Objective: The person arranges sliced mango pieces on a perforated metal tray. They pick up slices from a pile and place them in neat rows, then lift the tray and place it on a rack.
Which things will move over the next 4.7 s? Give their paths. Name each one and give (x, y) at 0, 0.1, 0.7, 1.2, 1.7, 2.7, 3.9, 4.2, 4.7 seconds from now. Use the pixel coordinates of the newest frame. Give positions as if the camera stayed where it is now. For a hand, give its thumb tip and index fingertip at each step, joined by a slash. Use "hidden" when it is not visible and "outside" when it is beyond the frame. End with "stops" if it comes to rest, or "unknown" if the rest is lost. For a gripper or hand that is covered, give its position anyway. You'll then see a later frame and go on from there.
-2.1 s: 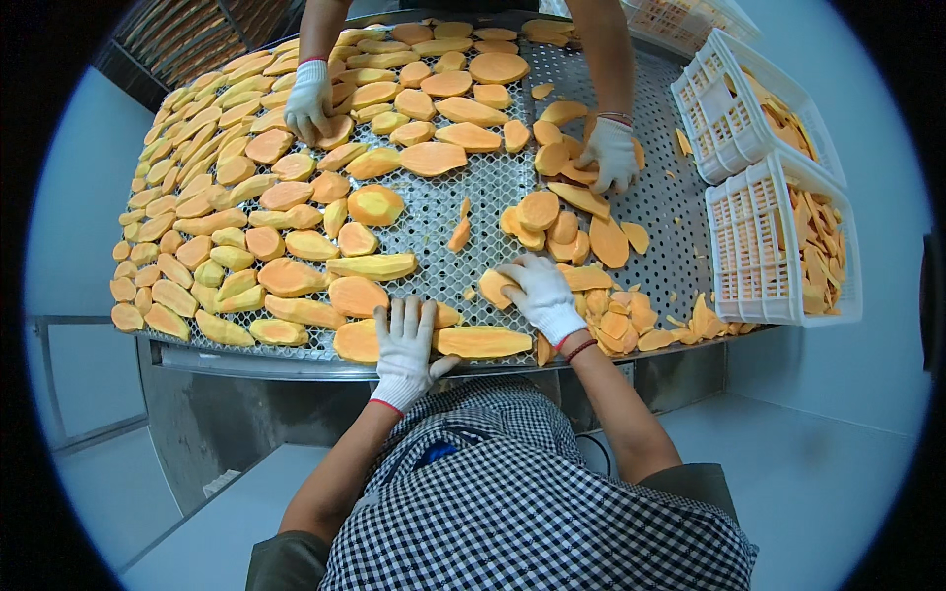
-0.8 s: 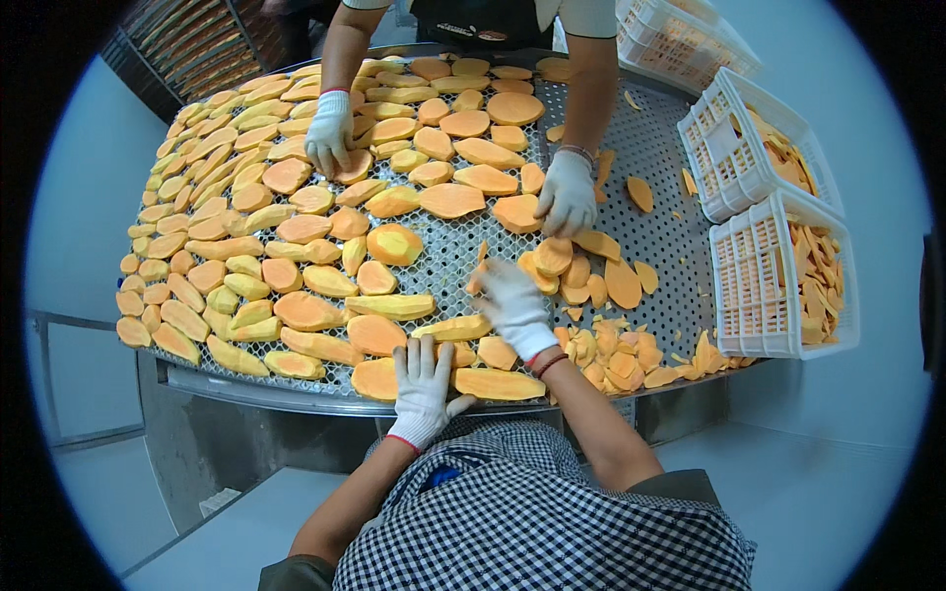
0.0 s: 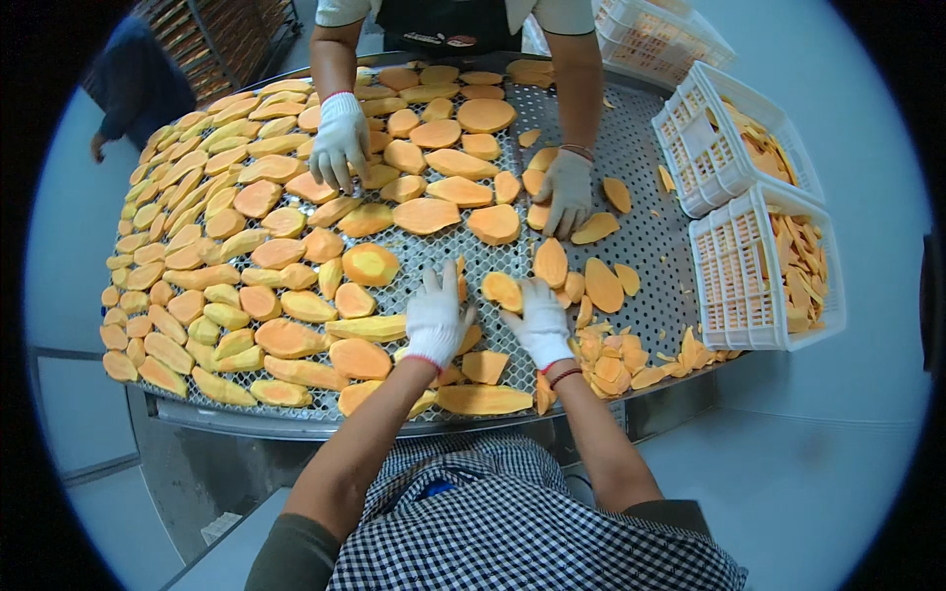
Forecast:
small oval yellow mango slice: (503, 290) (500, 291) (600, 278) (440, 315) (401, 295) stops
oval orange mango slice: (550, 263) (550, 263) (550, 263) (550, 263) (587, 298) (466, 305) (471, 305) (454, 306) (429, 305)
large thick oval mango slice: (603, 285) (603, 285) (603, 285) (603, 285) (603, 285) (603, 285) (527, 344) (512, 353) (503, 351)
left hand: (465, 314)/(447, 273) (467, 299)/(453, 263) (568, 340)/(561, 313) (420, 347)/(403, 312) (416, 347)/(397, 311) (428, 364)/(410, 324) (466, 324)/(465, 290) (453, 327)/(451, 293) (499, 385)/(509, 342)
right hand: (507, 316)/(523, 282) (507, 314)/(522, 284) (591, 310)/(593, 290) (456, 331)/(451, 294) (507, 299)/(525, 276) (477, 307)/(454, 284) (532, 352)/(544, 324) (513, 376)/(529, 343) (621, 348)/(642, 334)

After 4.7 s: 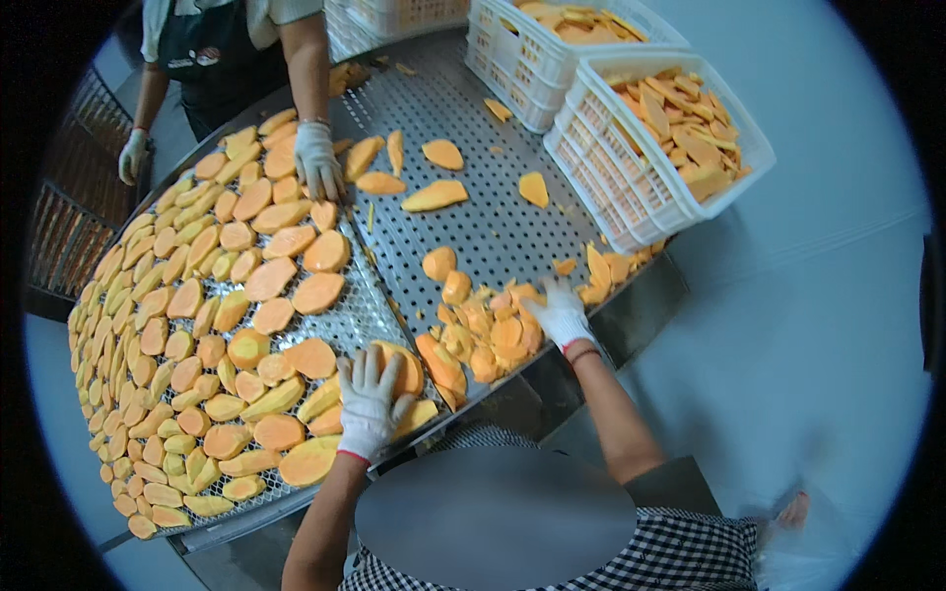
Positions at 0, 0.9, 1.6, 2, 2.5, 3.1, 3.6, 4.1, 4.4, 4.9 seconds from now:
tapered yellow mango slice: (435, 195) (362, 273) (301, 332) stops
pointed oval orange mango slice: hidden hidden hidden hidden (668, 140) (632, 116) (371, 320) (353, 333) stops
broad orange mango slice: hidden hidden hidden (655, 102) (655, 102) (655, 102) (655, 102) (655, 102) (655, 102) (610, 97)
left hand: (409, 399)/(394, 356) (369, 370)/(341, 338) (342, 382)/(313, 343) (329, 383)/(301, 346) (322, 392)/(294, 358) (331, 389)/(302, 357) (361, 366)/(330, 339) (368, 359)/(343, 329) (361, 361)/(338, 330) (354, 364)/(332, 331)
right hand: (522, 301)/(541, 276) (380, 292)/(365, 256) (339, 336)/(329, 318) (587, 166)/(593, 142) (671, 142)/(668, 125) (629, 125)/(609, 111) (373, 308)/(384, 304) (376, 315)/(390, 302) (648, 109)/(654, 94) (596, 114)/(607, 105)

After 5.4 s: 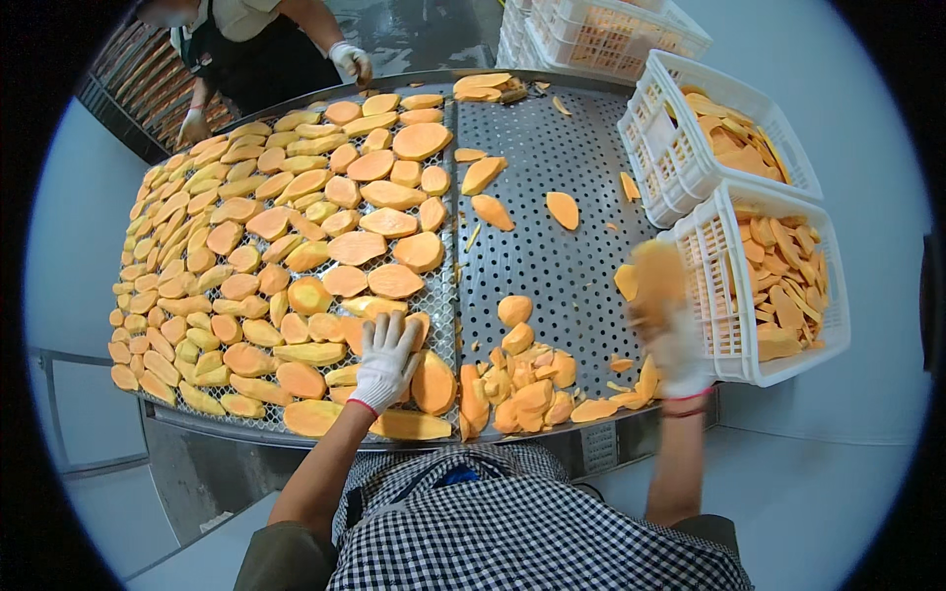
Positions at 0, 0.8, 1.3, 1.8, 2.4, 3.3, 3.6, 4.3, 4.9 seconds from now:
metal mesh tray of mango slices: (281, 266) (281, 266) (281, 266) (252, 294) (192, 304) (251, 273) (255, 270) (217, 306) (215, 314)
broad orange mango slice: (658, 276) (431, 294) (429, 299) (429, 299) (429, 299) (429, 299) (429, 299) hidden hidden
left hand: (419, 356)/(412, 321) (362, 389)/(354, 356) (260, 407)/(244, 383) (173, 434)/(186, 425) (161, 402)/(180, 386) (162, 389)/(180, 376) (161, 389)/(180, 376) (159, 386)/(173, 374) (156, 386)/(166, 370)
right hand: (667, 296)/(655, 276) (440, 310)/(452, 283) (465, 311)/(484, 285) (517, 315)/(524, 301) (395, 458)/(404, 431) (229, 414)/(216, 391) (235, 436)/(233, 425) (475, 436)/(501, 427) (499, 397)/(516, 385)

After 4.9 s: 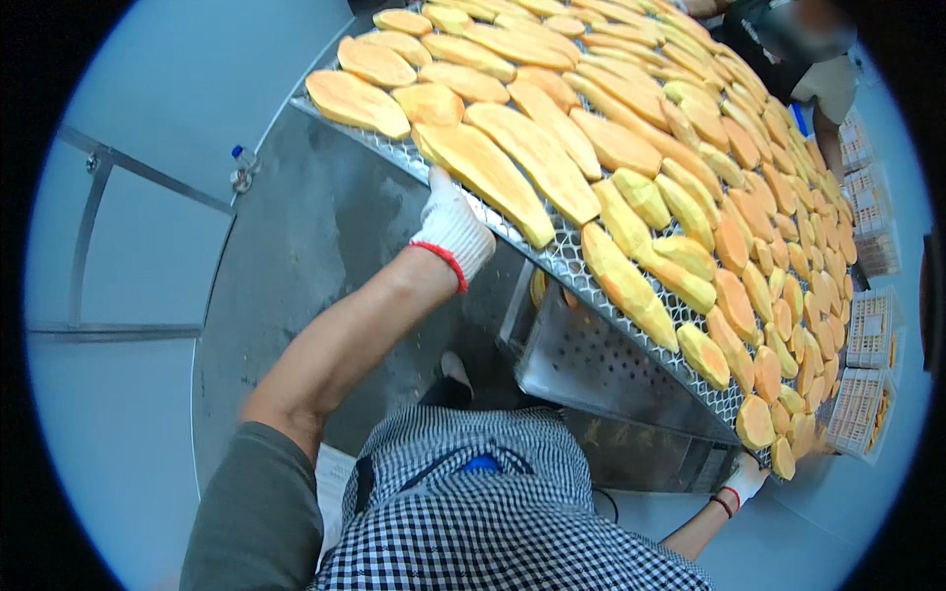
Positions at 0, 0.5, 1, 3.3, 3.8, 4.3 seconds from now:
metal mesh tray of mango slices: (673, 185) (667, 117) (672, 122) hidden outside outside
left hand: (442, 153)/(476, 148) (449, 141)/(480, 139) (450, 159)/(475, 140) outside unknown
right hand: (762, 452)/(763, 447) (766, 431)/(766, 417) (810, 365)/(821, 341) unknown

